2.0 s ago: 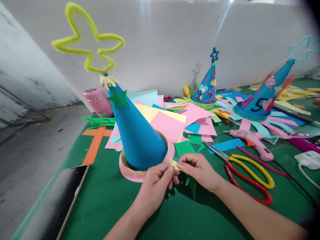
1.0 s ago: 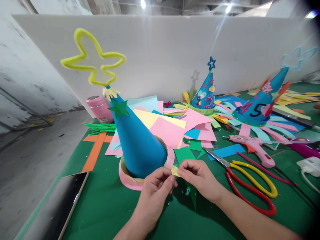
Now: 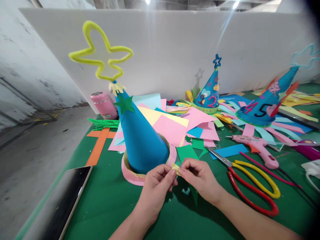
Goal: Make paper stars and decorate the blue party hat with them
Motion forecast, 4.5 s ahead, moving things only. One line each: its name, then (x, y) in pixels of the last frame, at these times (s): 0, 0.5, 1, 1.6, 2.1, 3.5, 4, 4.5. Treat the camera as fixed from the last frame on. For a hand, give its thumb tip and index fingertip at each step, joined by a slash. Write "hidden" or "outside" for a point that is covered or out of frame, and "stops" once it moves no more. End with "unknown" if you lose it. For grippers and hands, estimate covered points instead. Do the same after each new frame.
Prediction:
right hand: (178, 170)/(183, 178) (179, 167)/(184, 176) (181, 166)/(184, 178) (177, 175)/(173, 167) (181, 174)/(172, 171) (183, 177)/(171, 175) (182, 176)/(169, 173) (178, 168)/(174, 171)

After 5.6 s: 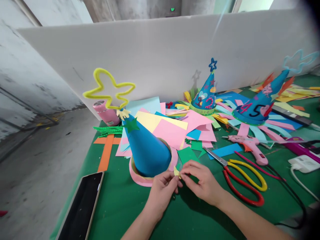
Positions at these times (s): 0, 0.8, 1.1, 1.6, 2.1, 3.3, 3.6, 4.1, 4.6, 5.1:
small yellow paper star: (177, 172) (172, 174) stops
left hand: (181, 176)/(182, 184) (175, 179)/(179, 185) (174, 179)/(178, 187) (174, 179)/(177, 188) (173, 180)/(176, 189) (173, 176)/(174, 184) (174, 177)/(174, 185) (173, 177)/(173, 183) stops
right hand: (184, 176)/(180, 178) (178, 179)/(173, 178) (178, 179)/(174, 179) (178, 179)/(173, 179) (177, 180)/(172, 181) (178, 179)/(171, 176) (178, 179)/(170, 178) (179, 182)/(170, 179) (181, 183)/(173, 182) (181, 184)/(172, 181)

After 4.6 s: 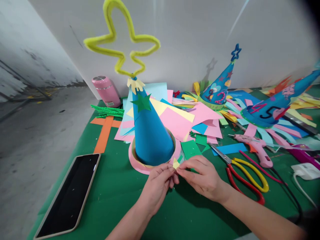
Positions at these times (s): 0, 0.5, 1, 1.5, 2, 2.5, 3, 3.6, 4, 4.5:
left hand: (176, 168)/(177, 175) (176, 166)/(177, 175) (174, 165)/(176, 179) (175, 167)/(180, 174) (175, 164)/(172, 177) (177, 168)/(177, 167) (177, 167)/(176, 168) (177, 167)/(175, 168) stops
right hand: (185, 175)/(177, 173) (184, 176)/(176, 172) (177, 165)/(177, 168) (179, 163)/(181, 172) (180, 160)/(180, 171) (179, 160)/(183, 169) (178, 161)/(182, 171) stops

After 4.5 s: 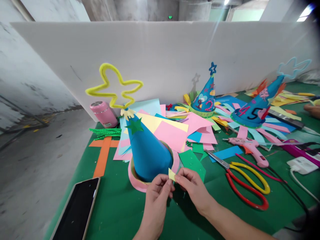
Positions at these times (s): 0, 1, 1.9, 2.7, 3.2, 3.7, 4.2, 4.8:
small yellow paper star: (172, 175) (172, 176) (171, 177) (172, 179) (173, 178) (173, 185) (176, 188) (176, 184)
left hand: (171, 179)/(173, 183) (171, 178)/(172, 188) (170, 177)/(170, 186) (173, 179)/(171, 189) (177, 182)/(176, 183) (171, 179)/(175, 191) (174, 183)/(172, 192) (175, 183)/(174, 196)
right hand: (174, 175)/(181, 185) (175, 178)/(180, 188) (180, 172)/(179, 183) (179, 177)/(178, 183) (177, 180)/(175, 182) (180, 184)/(174, 183) (182, 190)/(173, 188) (181, 191)/(177, 190)

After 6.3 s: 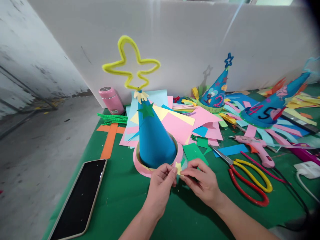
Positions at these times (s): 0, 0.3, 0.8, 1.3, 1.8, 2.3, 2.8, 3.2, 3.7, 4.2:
right hand: (184, 177)/(180, 175) (183, 174)/(182, 174) (186, 178)/(180, 178) (186, 178)/(181, 176) (185, 181)/(180, 179) (181, 172)/(182, 176) (181, 170)/(185, 174) (182, 169)/(186, 173) (181, 169)/(184, 174) (183, 169)/(183, 172)

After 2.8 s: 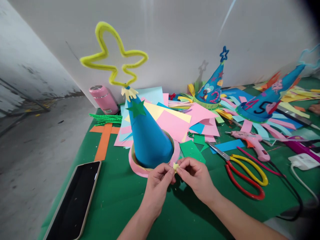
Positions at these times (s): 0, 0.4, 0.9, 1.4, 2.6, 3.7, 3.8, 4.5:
right hand: (177, 169)/(181, 174) (178, 168)/(182, 173) (178, 169)/(180, 173) (179, 169)/(179, 171) (180, 169)/(183, 174) (183, 166)/(183, 170) (182, 168)/(182, 172) (177, 169)/(181, 176)

